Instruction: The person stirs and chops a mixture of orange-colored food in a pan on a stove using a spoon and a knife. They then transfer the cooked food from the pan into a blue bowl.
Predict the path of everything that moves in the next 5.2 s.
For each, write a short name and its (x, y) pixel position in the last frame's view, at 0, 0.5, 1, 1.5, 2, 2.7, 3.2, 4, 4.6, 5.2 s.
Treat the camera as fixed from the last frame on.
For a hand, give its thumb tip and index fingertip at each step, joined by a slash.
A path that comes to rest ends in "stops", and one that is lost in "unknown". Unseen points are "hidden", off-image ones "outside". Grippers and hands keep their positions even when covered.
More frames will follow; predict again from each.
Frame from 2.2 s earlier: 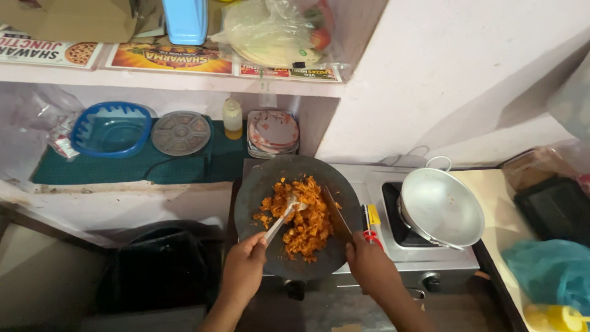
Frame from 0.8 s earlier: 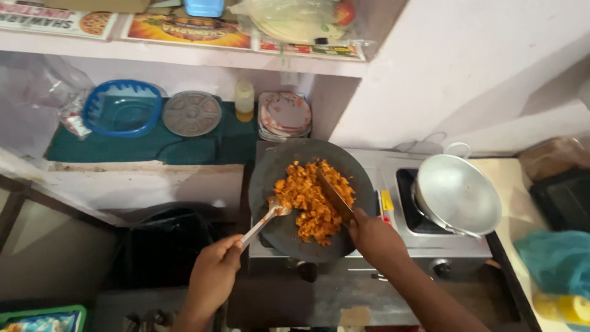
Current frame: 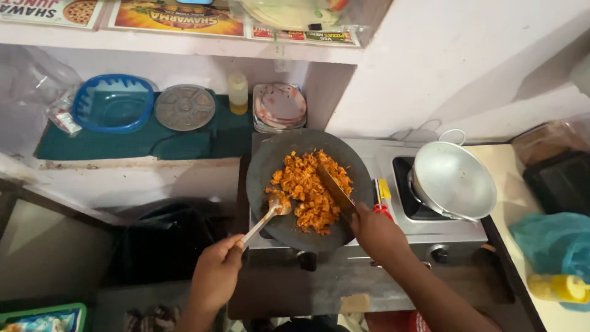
metal spoon: (264, 220) (263, 222) (246, 212) (257, 211) (255, 222) (270, 224) (280, 218) (278, 237) (276, 238) (259, 244)
cleaver knife: (337, 193) (346, 195) (354, 193) (330, 190) (362, 232) (357, 200) (348, 201) (342, 204) (339, 186) (318, 220)
orange food mixture: (310, 190) (315, 193) (314, 197) (310, 198) (308, 199) (307, 200) (312, 200) (312, 208) (315, 209) (312, 196)
left hand: (241, 245)/(244, 240) (241, 244)/(244, 240) (230, 234)/(233, 228) (241, 231)/(243, 226) (239, 246)/(241, 238) (256, 250)/(257, 243) (263, 244)/(265, 237) (263, 262)/(262, 250) (260, 266)/(259, 257) (245, 276)/(247, 265)
right hand: (357, 216)/(363, 213) (360, 218)/(369, 216) (366, 214)/(368, 215) (352, 218)/(359, 215) (412, 247)/(389, 231) (390, 215)/(383, 213) (365, 220)/(364, 212) (364, 221)/(362, 211) (365, 206)/(369, 201) (352, 228)/(353, 223)

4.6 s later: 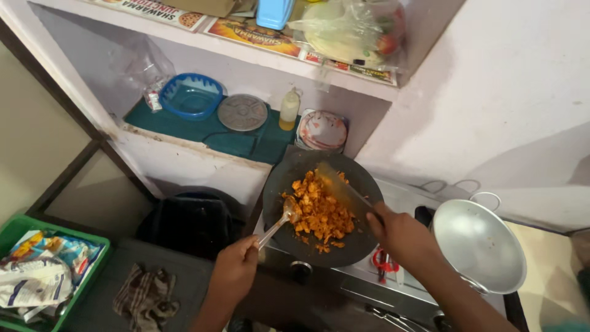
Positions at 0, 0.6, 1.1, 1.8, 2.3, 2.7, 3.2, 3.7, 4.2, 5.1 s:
metal spoon: (277, 225) (261, 224) (270, 229) (264, 225) (255, 225) (267, 222) (259, 222) (266, 219) (259, 185) (265, 193)
cleaver knife: (348, 194) (321, 221) (343, 192) (328, 203) (319, 223) (339, 201) (319, 199) (324, 210) (342, 197) (329, 185)
orange food mixture: (320, 209) (321, 197) (312, 207) (311, 196) (323, 199) (310, 206) (302, 204) (313, 200) stops
left hand: (256, 244)/(259, 238) (241, 247)/(246, 240) (252, 247)/(255, 241) (247, 244)/(250, 240) (233, 243)/(238, 240) (247, 240)/(250, 233) (239, 238)/(244, 231) (244, 238)/(249, 230) (238, 199)/(246, 197) (243, 203)/(248, 200)
right hand: (368, 217)/(375, 216) (351, 236)/(355, 234) (364, 213)/(370, 216) (355, 224)/(358, 216) (349, 240)/(354, 235) (358, 216)/(363, 222) (343, 226)/(351, 231) (346, 229)/(356, 233) (357, 220)/(366, 228) (341, 210)/(354, 202)

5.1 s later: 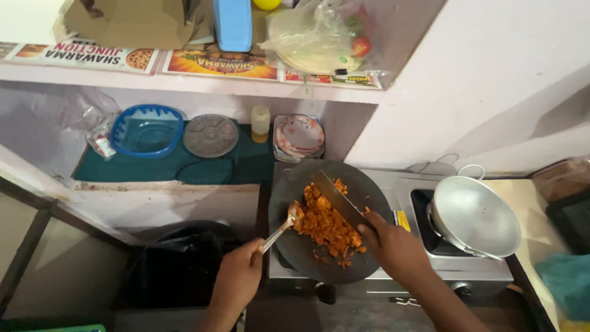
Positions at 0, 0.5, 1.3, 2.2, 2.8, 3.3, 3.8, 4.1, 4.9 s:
metal spoon: (281, 230) (278, 233) (289, 235) (300, 232) (273, 258) (279, 262) (272, 255) (266, 247) (279, 246)
cleaver knife: (343, 205) (339, 207) (341, 217) (335, 233) (368, 212) (354, 225) (395, 224) (410, 260) (346, 215)
orange food mixture: (327, 224) (325, 223) (330, 216) (341, 209) (322, 221) (323, 222) (323, 221) stops
left hand: (262, 246)/(265, 241) (260, 251)/(263, 248) (267, 255)/(267, 245) (281, 252)/(284, 251) (262, 285)/(258, 277) (269, 293)/(265, 284) (260, 285)/(258, 277) (251, 275)/(249, 265) (263, 275)/(261, 264)
right hand: (364, 229)/(372, 216) (359, 234)/(366, 231) (357, 250)/(366, 249) (361, 256)/(366, 250) (382, 223)/(382, 218) (372, 246)/(373, 235) (421, 235)/(416, 242) (441, 259)/(448, 274) (373, 249)/(371, 229)

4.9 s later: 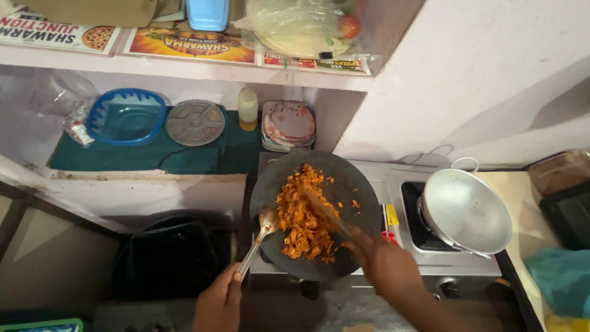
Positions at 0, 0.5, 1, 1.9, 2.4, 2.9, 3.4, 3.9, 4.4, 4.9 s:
metal spoon: (257, 243) (248, 248) (256, 263) (259, 265) (244, 263) (255, 268) (255, 278) (255, 269) (247, 234) (253, 232)
cleaver knife: (327, 213) (342, 182) (319, 210) (333, 217) (315, 257) (347, 224) (346, 244) (353, 207) (372, 233) (346, 262)
left hand: (239, 274)/(239, 262) (232, 281)/(234, 270) (242, 296)/(241, 287) (247, 296)/(244, 287) (230, 298)/(233, 287) (242, 304)/(243, 296) (242, 315)/(242, 306) (241, 308)/(240, 296) (230, 264)/(229, 254) (236, 257)/(235, 247)
right hand: (353, 249)/(353, 228) (366, 204)/(363, 190) (357, 222)/(343, 207) (363, 241)/(352, 219) (353, 272)/(341, 252) (386, 235)/(374, 220) (383, 236)/(369, 227) (389, 217)/(377, 203) (386, 258)/(381, 259) (361, 288)/(356, 294)

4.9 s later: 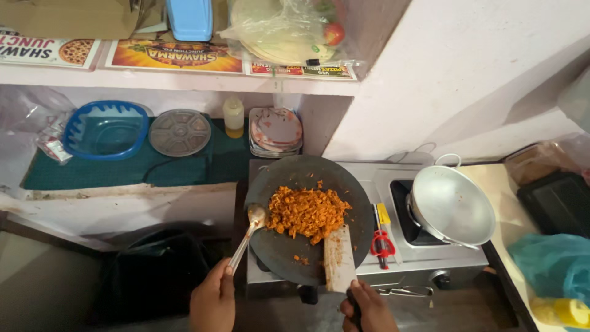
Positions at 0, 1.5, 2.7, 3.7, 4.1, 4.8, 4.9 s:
metal spoon: (246, 240) (262, 234) (239, 241) (230, 257) (259, 251) stops
cleaver knife: (340, 262) (341, 209) (304, 216) (305, 234) (331, 215) (326, 179) (324, 180)
orange food mixture: (307, 212) (301, 210) (301, 211) (301, 220) (293, 220) (302, 216) (304, 214)
left hand: (230, 266)/(228, 257) (243, 261)/(244, 250) (220, 274)/(220, 262) (212, 291)/(213, 278) (241, 281)/(243, 270) (242, 279)/(242, 266) (242, 283)/(241, 271)
right hand: (357, 287)/(352, 294) (361, 239)/(365, 230) (328, 236)/(337, 230) (333, 259)/(339, 253) (351, 239)/(359, 243) (350, 192)/(354, 186) (350, 189)/(353, 183)

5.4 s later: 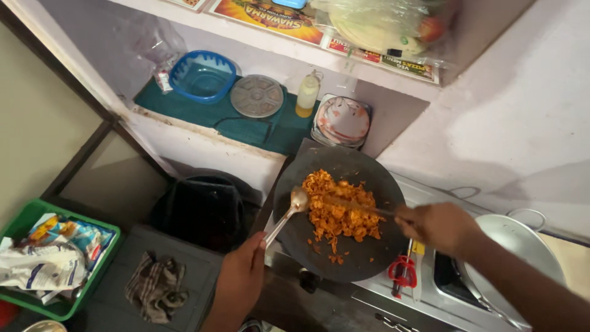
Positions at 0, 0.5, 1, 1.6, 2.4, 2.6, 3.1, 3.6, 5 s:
metal spoon: (285, 219) (287, 215) (272, 220) (270, 219) (268, 218) (266, 215) (251, 223) (250, 226) (294, 255)
cleaver knife: (362, 207) (346, 202) (331, 215) (382, 197) (359, 194) (349, 197) (341, 199) (321, 216) (347, 218)
orange food mixture: (339, 210) (332, 206) (336, 214) (337, 212) (327, 203) (325, 202) (317, 216) (333, 214) (343, 213)
left hand: (264, 242)/(266, 235) (264, 237)/(266, 229) (243, 237)/(248, 227) (240, 239)/(245, 230) (241, 241)/(247, 232) (237, 243)/(241, 232) (225, 248)/(231, 237) (223, 251)/(227, 240) (275, 295)/(276, 281)
right hand: (398, 225)/(397, 215) (361, 219)/(367, 217) (345, 236)/(356, 239) (381, 230)/(390, 233) (365, 223)/(374, 224) (360, 223)/(370, 223) (352, 231)/(362, 233) (341, 242)/(352, 242) (378, 239)/(382, 237)

